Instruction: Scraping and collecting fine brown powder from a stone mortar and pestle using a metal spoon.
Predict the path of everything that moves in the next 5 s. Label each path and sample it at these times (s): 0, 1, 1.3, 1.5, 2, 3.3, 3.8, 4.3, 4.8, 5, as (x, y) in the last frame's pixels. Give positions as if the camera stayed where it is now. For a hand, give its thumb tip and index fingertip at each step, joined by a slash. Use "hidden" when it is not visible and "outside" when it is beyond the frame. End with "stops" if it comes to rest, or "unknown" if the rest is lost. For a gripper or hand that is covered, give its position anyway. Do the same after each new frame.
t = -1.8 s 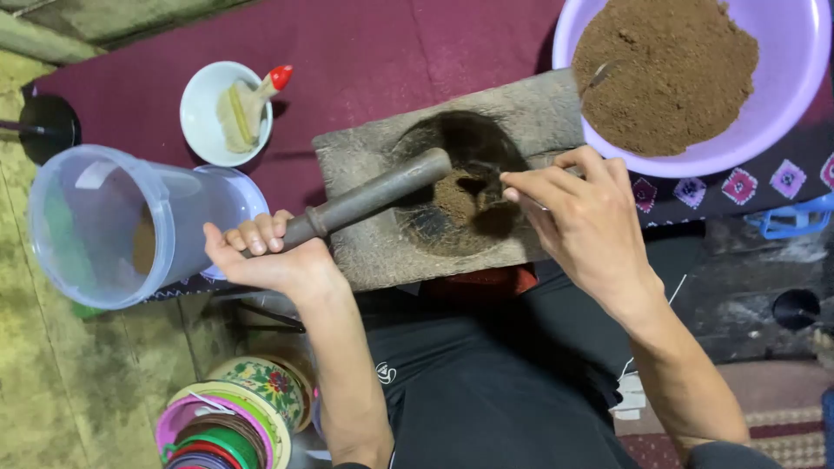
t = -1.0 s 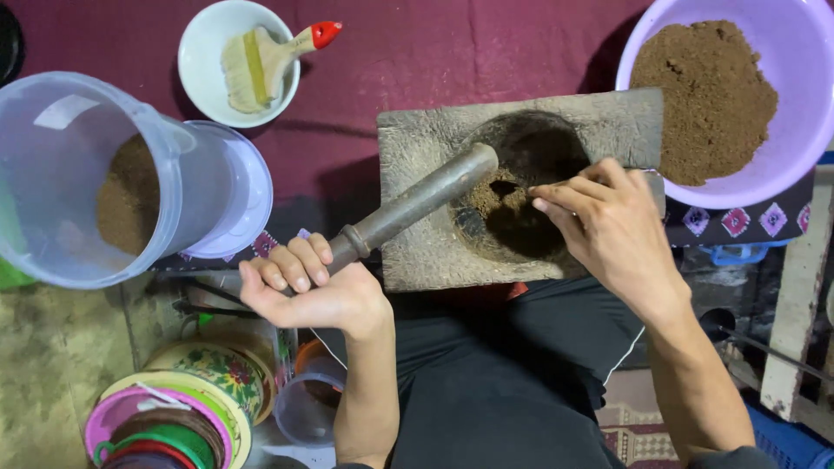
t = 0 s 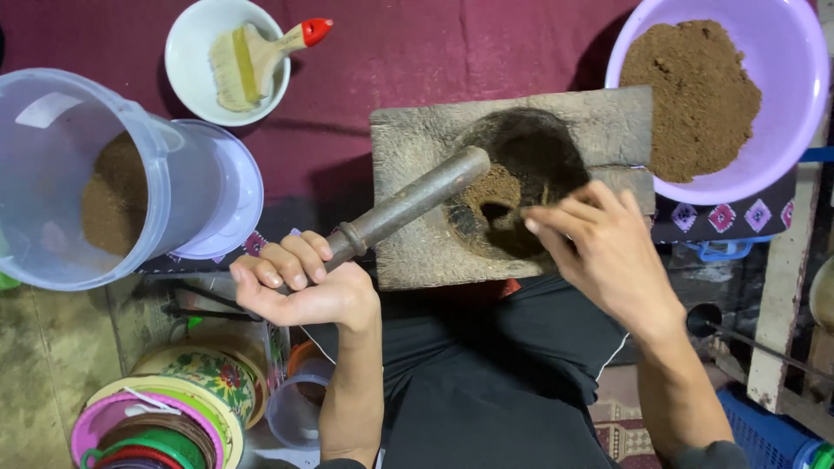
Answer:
dark grey pestle: (382, 219) (380, 220) (381, 219) (386, 218) (385, 215) (381, 202) stops
metal spoon: (524, 212) (541, 219) (536, 206) (545, 182) (526, 192) (557, 139) (525, 176) (508, 194) stops
left hand: (239, 270)/(277, 285) (241, 270)/(279, 286) (228, 280)/(281, 287) (224, 289)/(282, 295) (224, 307)/(284, 291) (245, 301)/(294, 285) (241, 300)/(292, 286) (245, 297)/(295, 283) (245, 296)/(297, 287) (244, 300)/(296, 290)
right hand: (529, 227)/(526, 217) (546, 232)/(542, 220) (556, 224)/(550, 198) (541, 185)/(535, 162) (541, 206)/(532, 188) (563, 156)/(561, 135) (537, 195)/(522, 169) (507, 218)/(497, 199) (506, 207)/(492, 195) (495, 209)/(483, 199)

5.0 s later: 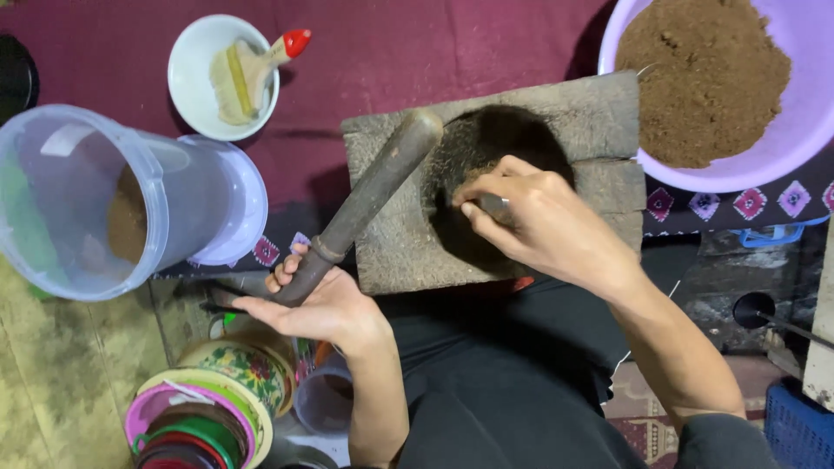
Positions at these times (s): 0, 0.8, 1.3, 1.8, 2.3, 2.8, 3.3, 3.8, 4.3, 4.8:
dark grey pestle: (361, 207) (361, 205) (363, 207) (364, 214) (371, 210) (371, 217) (369, 227) (370, 219) stops
metal spoon: (478, 201) (489, 213) (514, 221) (538, 233) (551, 237) (529, 221) (506, 219) (512, 205) (507, 233) (486, 223)
left hand: (233, 307)/(281, 296) (234, 305)/(279, 296) (230, 305)/(277, 295) (238, 308)/(277, 304) (236, 294)/(283, 296) (237, 294)/(273, 301) (241, 305)/(281, 307) (241, 297)/(277, 298) stops
right hand: (464, 212)/(455, 202) (478, 216)/(470, 216) (516, 221)/(502, 222) (540, 246)/(526, 238) (554, 255)/(544, 239) (537, 232)/(531, 222) (507, 228)/(516, 213) (519, 209)/(532, 192) (503, 235)/(523, 230) (476, 226)/(487, 221)

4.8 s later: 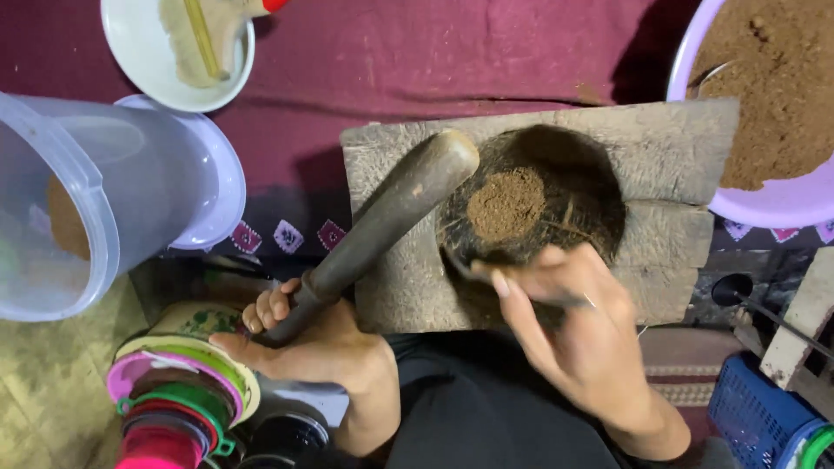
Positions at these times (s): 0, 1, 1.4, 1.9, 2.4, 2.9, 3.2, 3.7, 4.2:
dark grey pestle: (369, 237) (365, 237) (366, 242) (365, 240) (356, 248) (357, 248) (350, 249) (358, 235) (361, 235)
metal spoon: (515, 284) (582, 264) (613, 262) (599, 244) (603, 209) (589, 231) (571, 230) (581, 229) (587, 213)
left hand: (218, 338)/(256, 336) (221, 339)/(267, 337) (217, 342)/(263, 337) (216, 336)/(271, 338) (213, 343)/(274, 339) (212, 343)/(274, 338) (212, 345)/(268, 335) (224, 326)/(266, 320) (222, 330)/(265, 326)
right hand: (503, 286)/(516, 282) (566, 285)/(612, 241) (617, 281)/(636, 265) (622, 250)/(612, 239) (604, 212)/(628, 189) (615, 233)/(637, 215) (601, 239)/(584, 214) (607, 240)/(583, 224) (617, 239)/(587, 221)

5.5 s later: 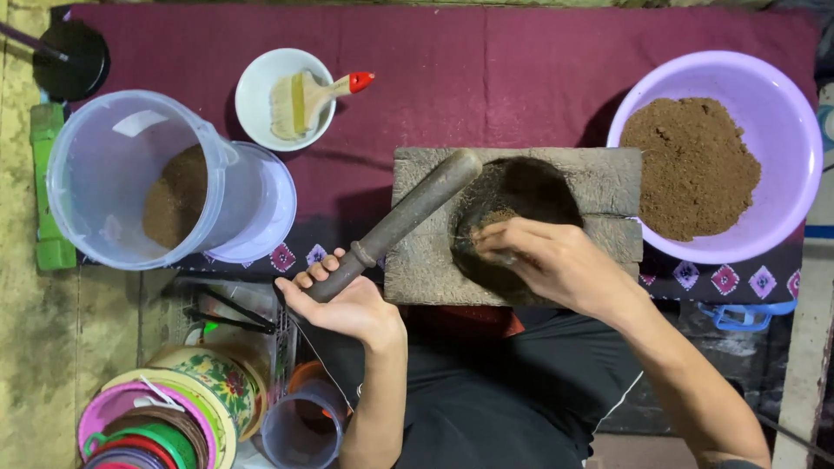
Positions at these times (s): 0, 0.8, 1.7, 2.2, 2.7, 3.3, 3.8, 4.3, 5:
metal spoon: (485, 250) (527, 251) (551, 240) (558, 237) (524, 246) (500, 233) (501, 225) (529, 224) (508, 223)
right hand: (497, 255)/(483, 256) (536, 233)/(523, 249) (552, 213)/(555, 235) (557, 208)/(552, 239) (523, 228)/(531, 263) (507, 226)/(496, 214) (515, 219)/(494, 217) (559, 218)/(541, 213) (522, 217)/(507, 213)

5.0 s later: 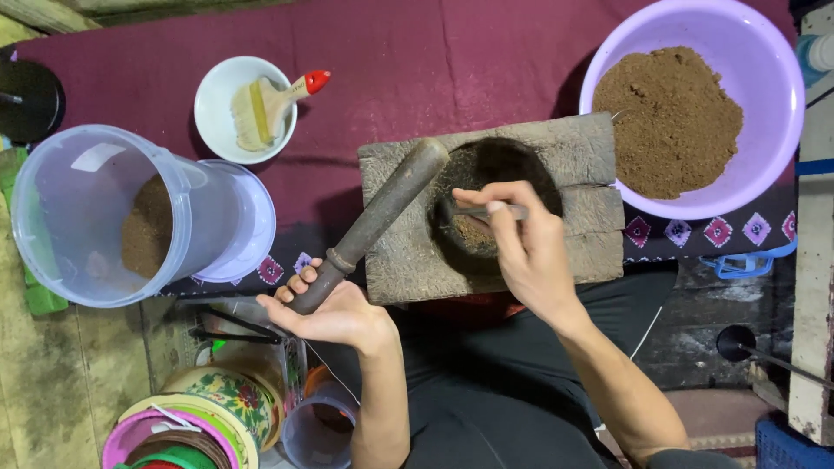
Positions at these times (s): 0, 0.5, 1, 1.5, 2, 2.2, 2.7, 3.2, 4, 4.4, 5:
metal spoon: (480, 210) (494, 196) (474, 257) (476, 260) (509, 271) (503, 252) (536, 228) (548, 197) (544, 207) (516, 197) (519, 191)
right hand: (492, 202)/(477, 200) (502, 181)/(491, 177) (509, 242)/(493, 243) (514, 267)/(497, 262) (523, 261)/(504, 256) (509, 254)/(501, 229) (538, 229)/(531, 200) (555, 199)/(543, 187) (559, 204)/(567, 212) (511, 173)/(516, 182) (525, 192)/(526, 186)

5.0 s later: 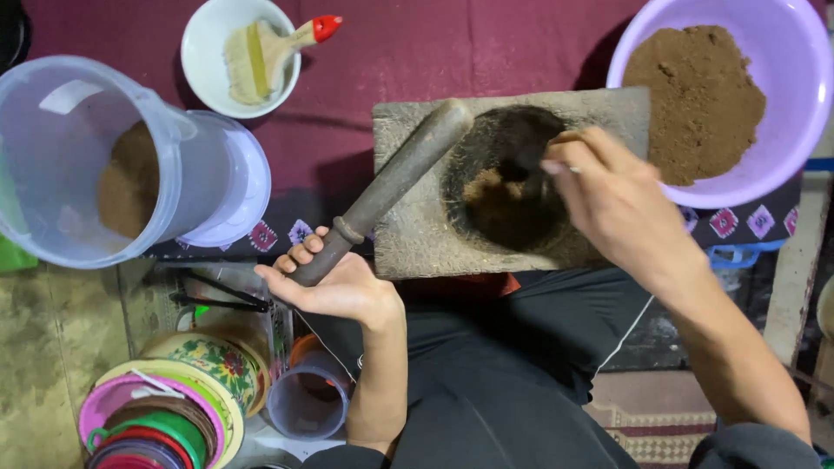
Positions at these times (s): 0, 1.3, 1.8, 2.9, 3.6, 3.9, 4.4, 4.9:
dark grey pestle: (382, 193) (381, 189) (365, 178) (405, 207) (403, 189) (407, 183) stops
metal spoon: (545, 165) (534, 205) (539, 208) (545, 214) (552, 209) (595, 221) (579, 218) (583, 227)
left hand: (257, 272)/(299, 278) (258, 270)/(292, 270) (251, 252)/(278, 250) (224, 199)/(282, 212) (230, 166)/(277, 198) (244, 162)/(282, 204) stops
right hand: (552, 166)/(554, 161) (542, 204)/(540, 200) (522, 179)/(541, 126) (551, 225)/(552, 208) (564, 222)/(555, 209) (646, 250)/(625, 234) (617, 255)/(601, 241) (631, 255)/(609, 246)

